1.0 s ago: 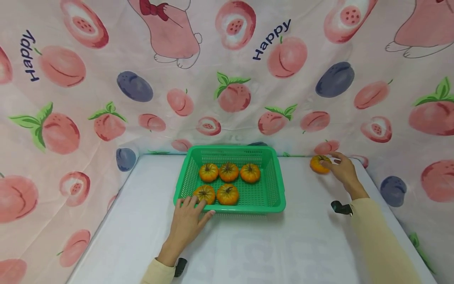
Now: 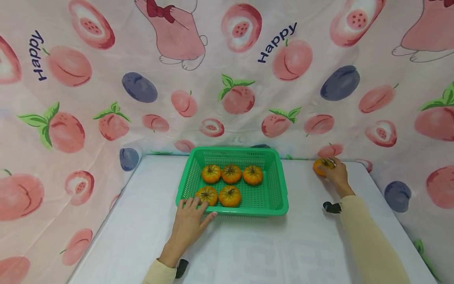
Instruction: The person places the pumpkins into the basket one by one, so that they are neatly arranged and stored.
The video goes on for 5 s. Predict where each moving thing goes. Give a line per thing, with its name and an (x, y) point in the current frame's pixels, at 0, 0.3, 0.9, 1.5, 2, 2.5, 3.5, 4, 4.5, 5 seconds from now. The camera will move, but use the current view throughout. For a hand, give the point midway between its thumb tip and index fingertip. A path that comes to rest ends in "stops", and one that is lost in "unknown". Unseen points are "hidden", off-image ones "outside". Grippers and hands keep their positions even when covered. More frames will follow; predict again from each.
small orange pumpkin: (323, 167) (323, 167) (327, 166) (328, 163) (327, 158) (325, 157) (311, 163) (301, 166) (290, 171) (280, 175)
right hand: (326, 161) (326, 162) (329, 161) (330, 157) (327, 153) (325, 152) (310, 159) (299, 163) (288, 168) (279, 171)

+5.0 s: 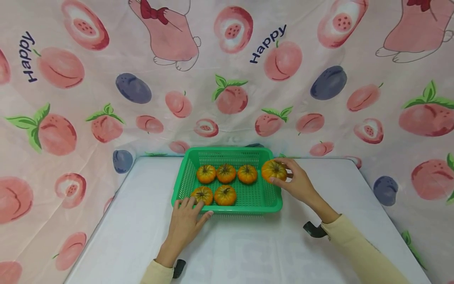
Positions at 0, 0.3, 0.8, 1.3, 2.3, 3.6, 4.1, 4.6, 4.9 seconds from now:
small orange pumpkin: (274, 172) (268, 174) (261, 178) (257, 180) (252, 181) (247, 191) (250, 195) stops
right hand: (273, 169) (268, 171) (260, 176) (255, 177) (249, 176) (244, 188) (245, 191) stops

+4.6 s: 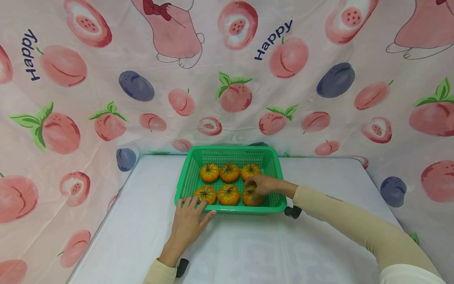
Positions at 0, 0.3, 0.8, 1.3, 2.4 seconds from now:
right hand: (249, 193) (248, 192) (248, 186) (252, 178) (272, 173)

